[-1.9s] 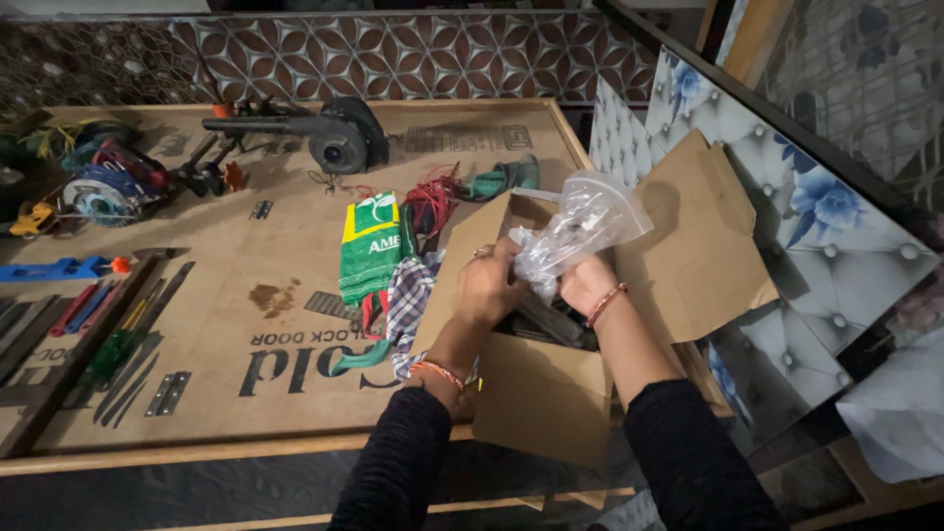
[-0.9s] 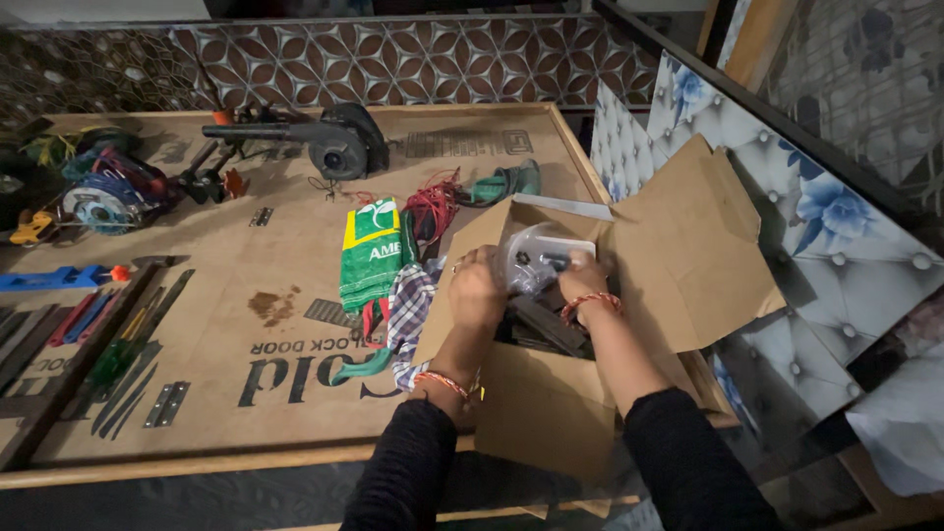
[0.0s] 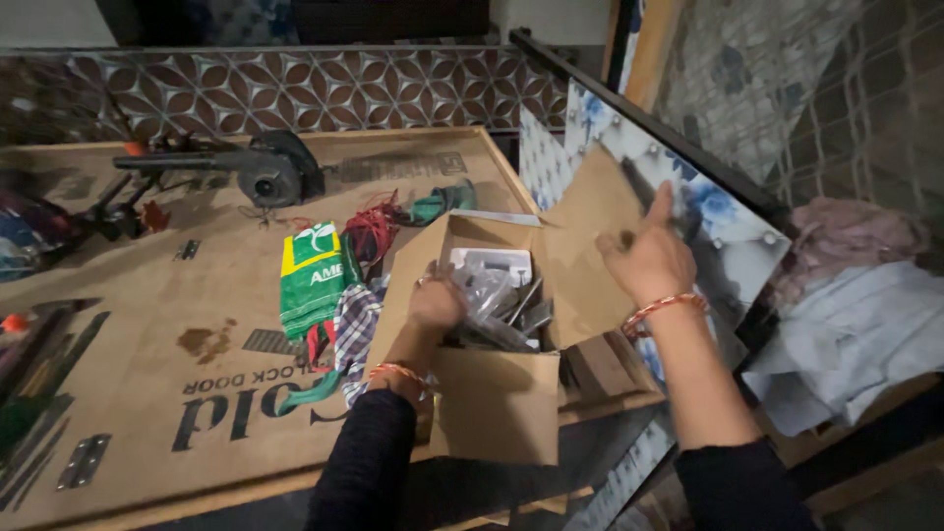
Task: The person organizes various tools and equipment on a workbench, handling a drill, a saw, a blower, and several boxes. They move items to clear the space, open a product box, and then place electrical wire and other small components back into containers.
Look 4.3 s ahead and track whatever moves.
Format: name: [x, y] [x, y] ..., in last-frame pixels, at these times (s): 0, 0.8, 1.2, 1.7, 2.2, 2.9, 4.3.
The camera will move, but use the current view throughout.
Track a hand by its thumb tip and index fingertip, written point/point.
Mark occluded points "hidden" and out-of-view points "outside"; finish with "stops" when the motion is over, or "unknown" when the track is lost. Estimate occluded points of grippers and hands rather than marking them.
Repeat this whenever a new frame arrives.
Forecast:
clear plastic bag of parts: [487, 295] [510, 278] [510, 278] [510, 278] [510, 278] hidden hidden
blue and yellow DongCheng cardboard box: [497, 307] [515, 307] [516, 303] [524, 292] [523, 293] [515, 289] [506, 300]
left hand: [456, 290]/[453, 271] [431, 306]/[427, 308] [410, 295]/[408, 314] [387, 192]/[379, 201] [486, 258]/[485, 197] [519, 298]/[514, 278] [458, 398]/[461, 307]
right hand: [606, 243]/[672, 186] [556, 272]/[571, 236] [589, 263]/[598, 245] [614, 265]/[629, 266] [605, 269]/[620, 279] [579, 269]/[591, 264] [567, 279]/[580, 237]

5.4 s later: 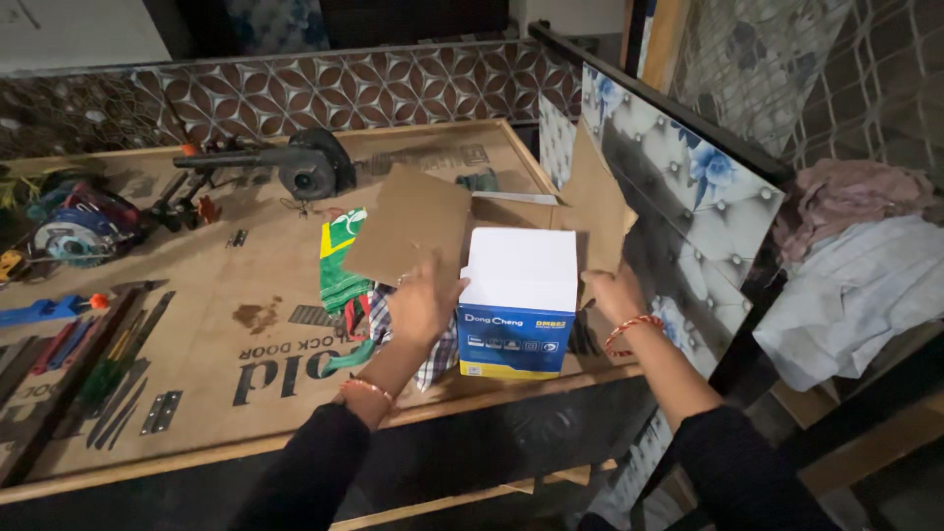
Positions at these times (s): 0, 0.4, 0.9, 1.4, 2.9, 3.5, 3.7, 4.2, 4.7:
blue and yellow DongCheng cardboard box: [518, 292] [520, 292] [519, 289] [519, 293] [511, 278] [476, 274] [464, 282] stops
left hand: [466, 286]/[430, 251] [475, 281]/[403, 221] [503, 281]/[509, 260] [477, 288]/[517, 264] [459, 259]/[457, 248] [447, 246]/[419, 256] [448, 246]/[423, 264] [442, 248]/[423, 257] [432, 256]/[408, 263]
right hand: [588, 274]/[594, 262] [590, 272]/[597, 251] [582, 271]/[589, 255] [588, 275]/[607, 240] [550, 296]/[532, 248] [472, 256]/[492, 233] [462, 262]/[493, 230] [466, 263]/[495, 238] [464, 273]/[491, 242]

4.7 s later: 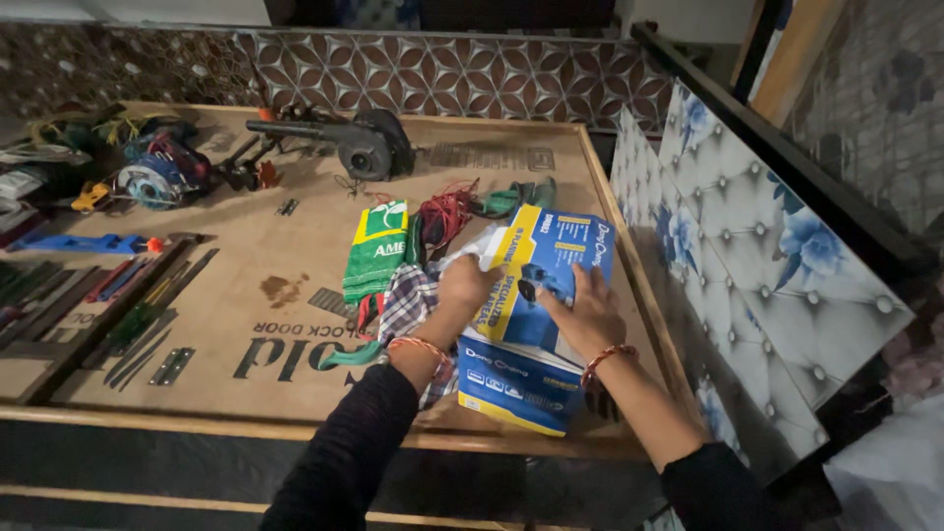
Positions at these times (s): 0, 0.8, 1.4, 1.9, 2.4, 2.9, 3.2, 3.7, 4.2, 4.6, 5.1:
blue and yellow DongCheng cardboard box: [537, 310] [531, 311] [554, 346] [560, 352] [555, 350] [564, 365] [565, 367] [565, 362] [572, 366] [569, 369] [562, 364]
left hand: [507, 270]/[479, 271] [513, 268]/[486, 266] [522, 301]/[502, 293] [519, 293]/[509, 291] [544, 290]/[513, 268] [527, 300]/[519, 299] [527, 289]/[507, 302] [526, 293]/[512, 304] [520, 299]/[517, 305] [518, 312]/[519, 306] [539, 309]/[513, 311]
right hand: [540, 300]/[577, 268] [533, 296]/[564, 264] [524, 292]/[515, 266] [527, 290]/[521, 267] [551, 246]/[550, 249] [529, 283]/[516, 278] [529, 283]/[518, 250] [546, 307]/[540, 280] [532, 304]/[532, 274] [531, 315]/[528, 293] [562, 309]/[604, 281]

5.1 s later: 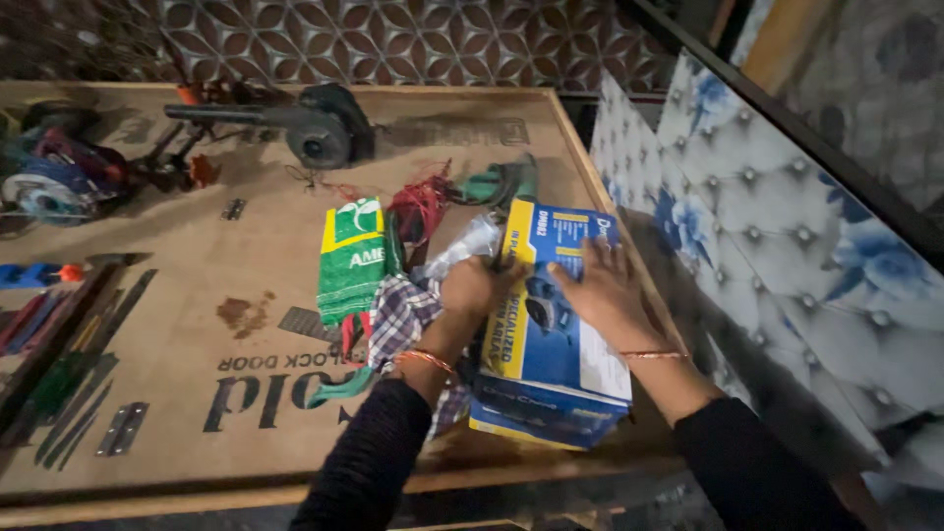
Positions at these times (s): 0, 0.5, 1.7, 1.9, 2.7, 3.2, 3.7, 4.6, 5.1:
blue and yellow DongCheng cardboard box: [555, 322] [533, 317] [509, 266] [501, 256] [483, 242] [494, 224] [534, 236] [540, 256] [541, 253]
left hand: [527, 269]/[498, 273] [495, 267]/[506, 285] [427, 262]/[439, 272] [412, 268]/[424, 284] [358, 216]/[381, 224] [407, 181]/[402, 189] [448, 195]/[442, 207] [459, 229]/[452, 221] [414, 240]/[405, 236]
right hand: [550, 266]/[590, 233] [576, 277]/[556, 292] [498, 215]/[491, 191] [487, 202]/[493, 170] [541, 160]/[539, 157] [578, 168]/[585, 181] [558, 199]/[550, 182] [464, 220]/[477, 197] [451, 226]/[470, 196]

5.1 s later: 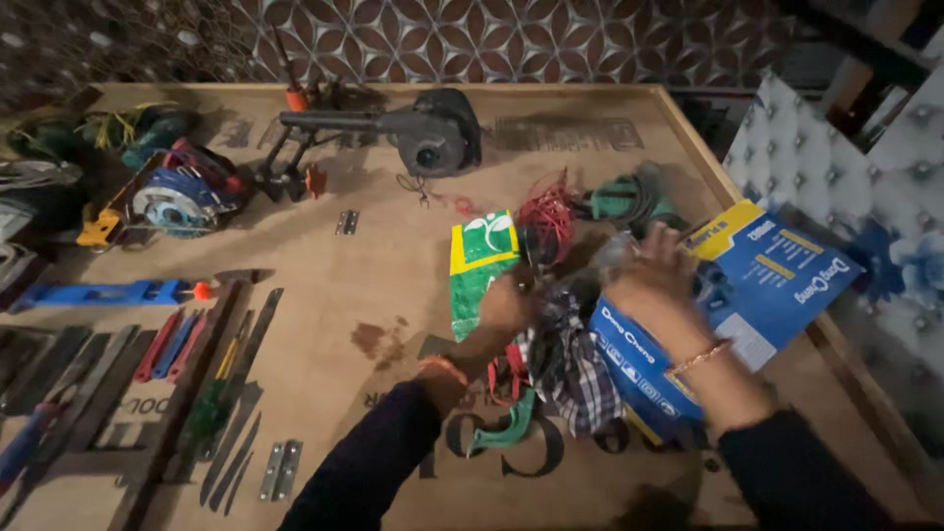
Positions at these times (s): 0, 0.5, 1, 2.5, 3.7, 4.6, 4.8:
blue and yellow DongCheng cardboard box: [720, 313] [695, 303] stops
folded green and yellow bag: [485, 273] [482, 260] [482, 254] [860, 416] [819, 429] stops
left hand: [552, 280]/[536, 270] [437, 297]/[420, 280] [448, 269]/[457, 287] outside/[923, 270] [458, 253]/[451, 228] [495, 229]/[483, 225] [517, 221]/[503, 224]
right hand: [601, 267]/[624, 230] [485, 275]/[537, 238] [486, 256]/[493, 245] outside/[929, 419] [495, 273]/[526, 234] [512, 246]/[557, 234] [509, 241]/[554, 231]

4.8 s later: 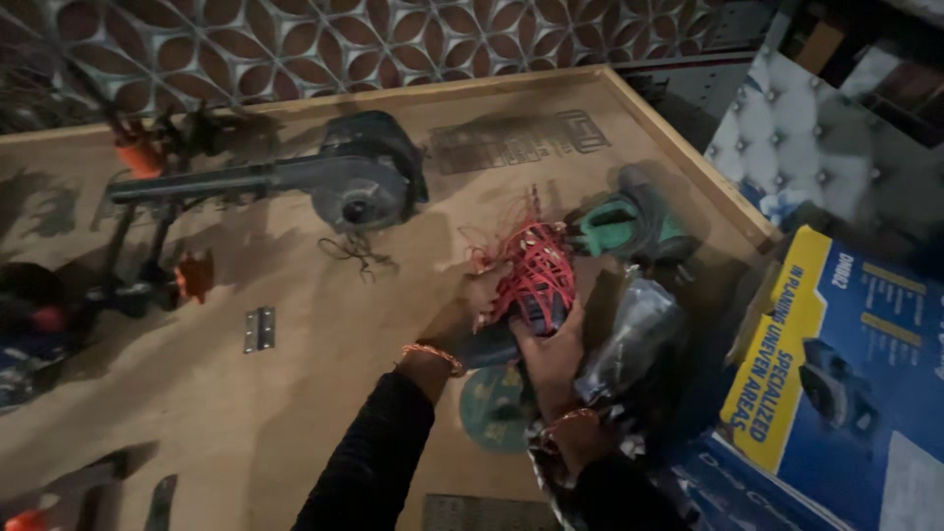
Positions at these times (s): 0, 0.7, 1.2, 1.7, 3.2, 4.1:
drill wrapped in red cord: [531, 280] [527, 278] [528, 265] [503, 271] [465, 325] [304, 353]
left hand: [506, 274]/[481, 275] [480, 276]/[474, 269] [539, 291]/[547, 274] [543, 320]/[548, 269] [415, 440]/[411, 401] [176, 485]/[181, 455]
right hand: [515, 320]/[575, 290] [511, 317]/[571, 288] [518, 315]/[571, 290] [558, 315]/[550, 303] [483, 331]/[471, 314] [265, 363]/[287, 357]

